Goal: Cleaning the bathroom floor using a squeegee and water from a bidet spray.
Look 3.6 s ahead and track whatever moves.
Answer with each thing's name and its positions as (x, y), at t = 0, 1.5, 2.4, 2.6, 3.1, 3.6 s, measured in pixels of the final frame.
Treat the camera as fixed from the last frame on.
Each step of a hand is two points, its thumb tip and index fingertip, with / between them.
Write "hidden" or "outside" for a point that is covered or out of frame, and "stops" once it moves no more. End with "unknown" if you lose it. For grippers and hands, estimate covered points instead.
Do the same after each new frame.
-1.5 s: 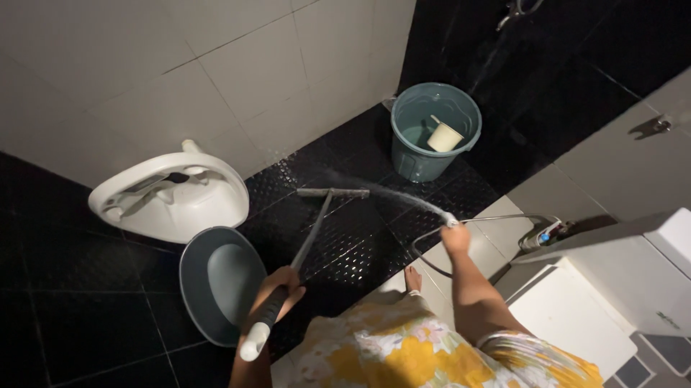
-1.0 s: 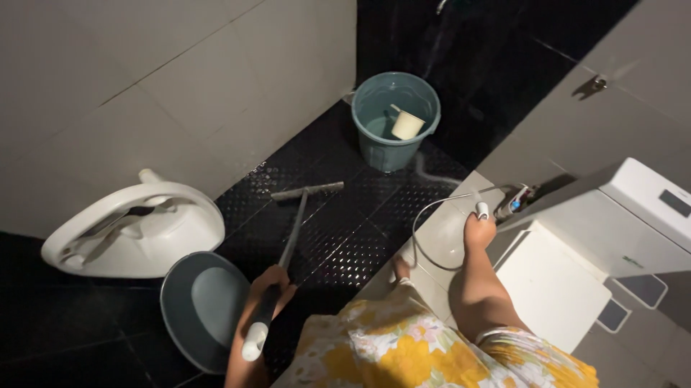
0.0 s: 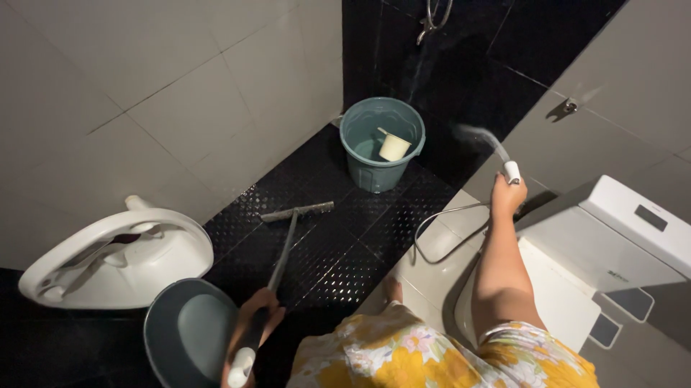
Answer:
long-handled floor squeegee: (281, 265) (291, 257) (280, 269) (270, 283) (236, 326) (248, 311)
white bidet spray with hose: (512, 176) (456, 119) (349, 179) (310, 205) (281, 225) (310, 216)
left hand: (280, 307)/(272, 308) (298, 300)/(284, 304) (294, 314)/(280, 319) (287, 327)/(274, 334) (255, 376)/(238, 379) (264, 364)/(244, 375)
right hand: (501, 170)/(508, 174) (447, 117)/(452, 116) (342, 182)/(346, 179) (304, 208)/(308, 204) (278, 226)/(283, 225) (307, 219)/(312, 216)

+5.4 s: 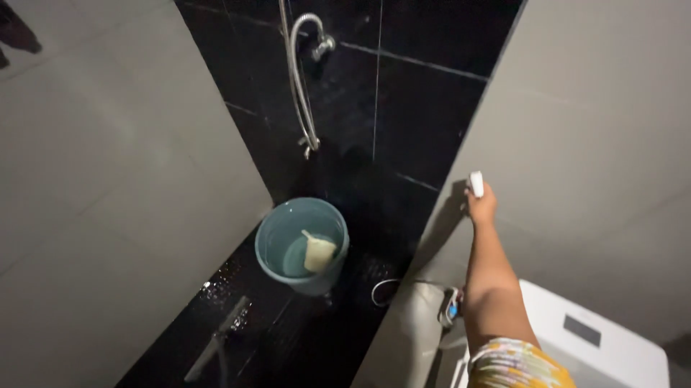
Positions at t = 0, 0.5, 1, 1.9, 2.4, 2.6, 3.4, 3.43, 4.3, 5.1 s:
long-handled floor squeegee: hidden hidden (244, 350) outside outside outside outside outside outside outside
white bidet spray with hose: (476, 186) (468, 198) (467, 184) stops
right hand: (466, 191)/(475, 182) (456, 200)/(466, 198) (319, 334)/(306, 299) outside outside outside outside outside outside outside

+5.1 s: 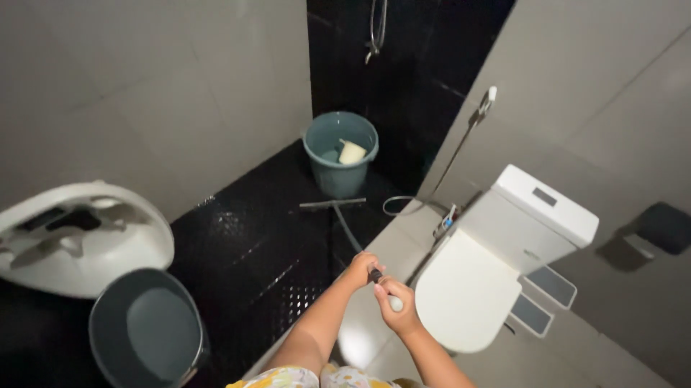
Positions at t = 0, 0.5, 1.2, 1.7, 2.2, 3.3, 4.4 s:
long-handled floor squeegee: (352, 239) (325, 205) (267, 210) (258, 151) (255, 163) (192, 204) (213, 272)
left hand: (384, 266)/(375, 266) (356, 231)/(349, 231) (306, 239)/(294, 242) (279, 175)/(282, 172) (302, 185)/(291, 189) (227, 220)/(227, 222) (261, 279)/(256, 284)
right hand: (377, 284)/(382, 296) (339, 221)/(346, 231) (280, 248)/(288, 257) (252, 176)/(259, 180) (279, 161)/(290, 170) (198, 236)/(204, 236) (231, 315)/(242, 316)

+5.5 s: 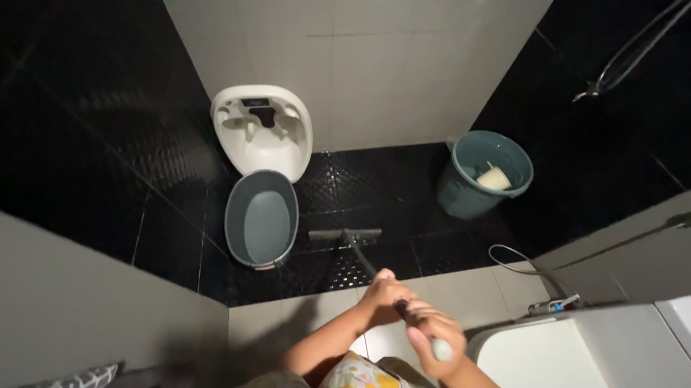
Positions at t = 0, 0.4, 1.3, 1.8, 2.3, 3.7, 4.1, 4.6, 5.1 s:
long-handled floor squeegee: (366, 265) (346, 219) outside (446, 332) (448, 276) (557, 315) (558, 277) (510, 298) (468, 262)
left hand: (412, 301)/(401, 306) (365, 249)/(361, 252) outside (468, 377)/(458, 372) (449, 311)/(453, 306) (553, 356)/(550, 349) (568, 325)/(561, 320) (540, 350)/(537, 348) (482, 295)/(483, 291)
right hand: (409, 327)/(418, 339) (346, 266)/(349, 271) outside outside (448, 330)/(453, 339) (577, 380)/outside (611, 332)/(611, 347) (599, 381)/outside (506, 322)/(513, 327)

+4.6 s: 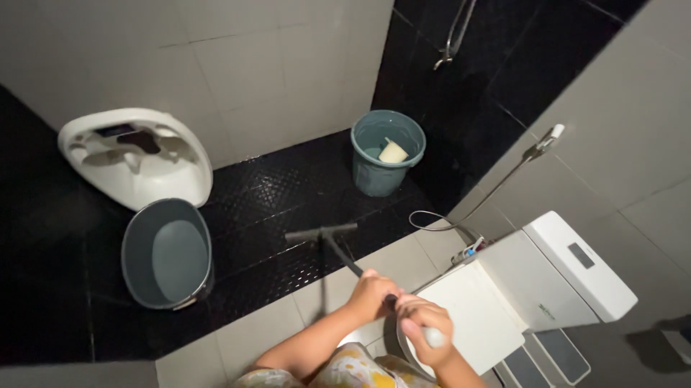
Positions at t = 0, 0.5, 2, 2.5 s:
long-handled floor squeegee: (350, 264) (327, 239) (279, 240) (270, 278)
left hand: (397, 300)/(394, 299) (357, 264)/(357, 260) (310, 268)/(306, 266) (316, 298)/(314, 302)
right hand: (403, 319)/(412, 331) (355, 286)/(362, 289) (292, 302)/(301, 302) (302, 334)/(318, 336)

